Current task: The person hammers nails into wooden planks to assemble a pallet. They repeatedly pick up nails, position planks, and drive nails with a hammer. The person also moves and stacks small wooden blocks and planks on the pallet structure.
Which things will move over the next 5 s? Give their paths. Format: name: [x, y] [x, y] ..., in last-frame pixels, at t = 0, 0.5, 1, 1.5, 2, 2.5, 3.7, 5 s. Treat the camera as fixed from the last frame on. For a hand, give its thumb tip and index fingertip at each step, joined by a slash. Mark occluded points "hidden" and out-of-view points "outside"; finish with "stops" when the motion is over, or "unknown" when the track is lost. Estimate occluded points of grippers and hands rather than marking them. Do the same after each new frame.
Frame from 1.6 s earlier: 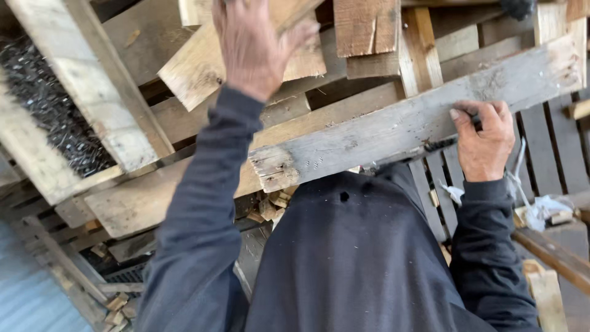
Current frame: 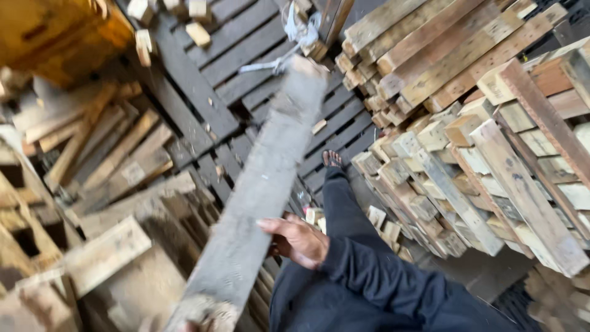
grey plank with nailed-on blocks: [258, 189] [323, 133] [346, 125] [365, 92] outside [427, 8] [422, 18] [425, 11]
right hand: [264, 222]/[251, 224] [322, 144]/[310, 150] [343, 150]/[329, 151] [378, 107]/[356, 105] [399, 124]/[384, 126] [355, 149]/[345, 151] [371, 54]/[387, 40] [354, 61]/[357, 53]

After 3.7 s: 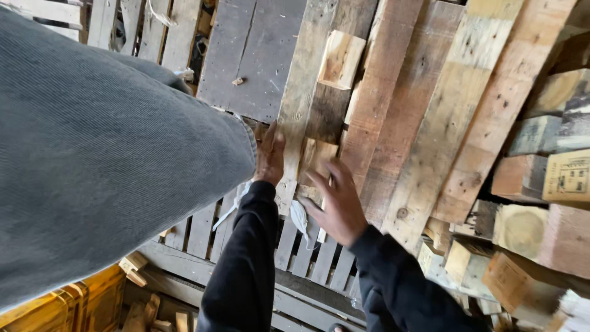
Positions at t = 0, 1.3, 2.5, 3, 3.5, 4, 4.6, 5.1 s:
grey plank with nailed-on blocks: [339, 74] [334, 78] [319, 157] hidden hidden hidden hidden hidden
left hand: [288, 129]/[279, 113] [271, 136]/[262, 120] outside unknown
right hand: [305, 203]/[311, 173] [297, 185]/[293, 170] outside outside outside outside outside outside

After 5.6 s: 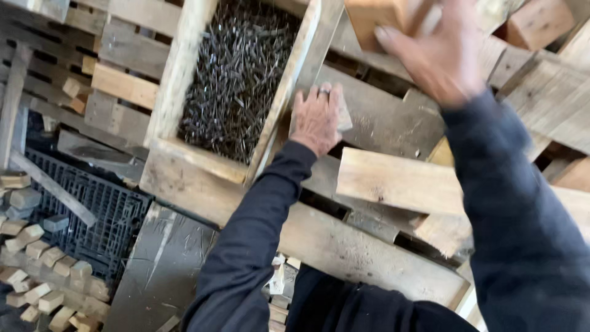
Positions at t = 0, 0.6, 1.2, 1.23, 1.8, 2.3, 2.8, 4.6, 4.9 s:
pale cracked wooden block: [332, 111] [345, 267] [341, 255] [335, 248] [324, 232] [323, 238] [322, 229] [306, 236] [302, 234]
orange wooden block: [393, 130] [398, 258] [375, 261] [373, 260] [372, 75] [355, 123] stops
brown stamped wooden block: outside outside outside outside outside outside [373, 276] [355, 252] [355, 252]
reddish wooden block with nail holes: [539, 23] [539, 23] [539, 23] [539, 23] [539, 23] [539, 23] hidden hidden [399, 289]
left hand: [335, 129]/[336, 86] [344, 272]/[348, 240] [336, 262]/[348, 230] [332, 258]/[342, 226] [331, 249]/[324, 211] [333, 257]/[325, 220] [332, 244]/[328, 209] [337, 269]/[344, 227] [335, 265]/[341, 224]

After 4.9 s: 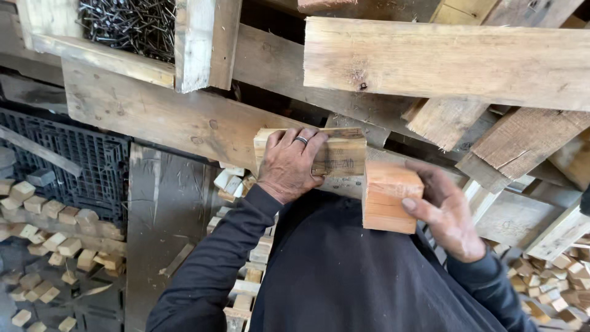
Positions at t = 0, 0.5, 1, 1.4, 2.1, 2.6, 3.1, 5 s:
pale cracked wooden block: [277, 149] [274, 149] [271, 149] [271, 150] [277, 151] [279, 154] [277, 165] [276, 159]
reddish wooden block with nail holes: [391, 196] [385, 165] [373, 167] [375, 174] [371, 170] [372, 170] [384, 190] outside
left hand: [320, 180]/[323, 135] [312, 184]/[320, 140] [311, 185]/[319, 141] [312, 187]/[320, 142] [316, 183]/[323, 140] [317, 190]/[324, 145] [314, 189]/[317, 162] [312, 193]/[321, 149]
right hand: [406, 197]/[409, 158] [402, 173]/[401, 148] [364, 201]/[396, 138] [371, 198]/[385, 152] [364, 194]/[370, 151] [370, 199]/[372, 152] [379, 206]/[384, 172] unknown

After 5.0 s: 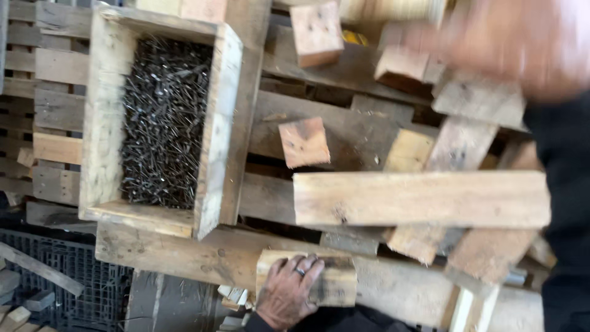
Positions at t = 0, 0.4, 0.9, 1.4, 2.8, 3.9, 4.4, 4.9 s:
long tan plank with a grey underside: [433, 198] [433, 198] [433, 198] [433, 198] [433, 198] [433, 198] [433, 198] [487, 192]
pale cracked wooden block: [278, 274] [267, 266] [382, 278] [398, 298] [355, 304] stops
brown stamped wooden block: [335, 281] [330, 276] [440, 299] [452, 318] stops
yellowish wooden block with nail holes: hidden outside [507, 313] [500, 289] [500, 289] [515, 317] outside outside
left hand: [317, 304]/[319, 258] [303, 287]/[310, 250] [404, 301]/[420, 261] [403, 281]/[407, 253] outside/[456, 305] [479, 324]/[504, 291] outside/[534, 297] [394, 209]/[398, 161]

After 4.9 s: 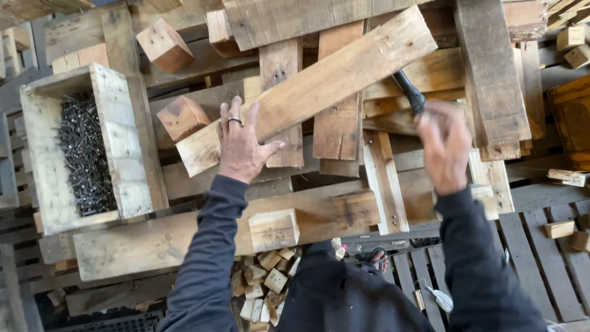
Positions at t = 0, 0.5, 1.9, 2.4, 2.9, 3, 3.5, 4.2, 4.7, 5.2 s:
long tan plank with a grey underside: [309, 90] [337, 143] [343, 199] [353, 199] [350, 204] [358, 205] [355, 195] [345, 204] stops
left hand: [284, 146]/[258, 104] [281, 200]/[263, 146] [435, 211]/[441, 170] [395, 243]/[389, 181] [321, 228]/[311, 187] [313, 225]/[314, 195] [348, 243]/[336, 186] [420, 217]/[425, 164] [424, 219]/[431, 168] [425, 219]/[427, 168]
right hand: [428, 122]/[432, 112] [472, 118]/[479, 109] [442, 206]/[455, 165] [438, 210]/[453, 168] [478, 192]/[478, 188] [505, 196]/[495, 189] [464, 208]/[478, 176] [432, 212]/[450, 166] stops

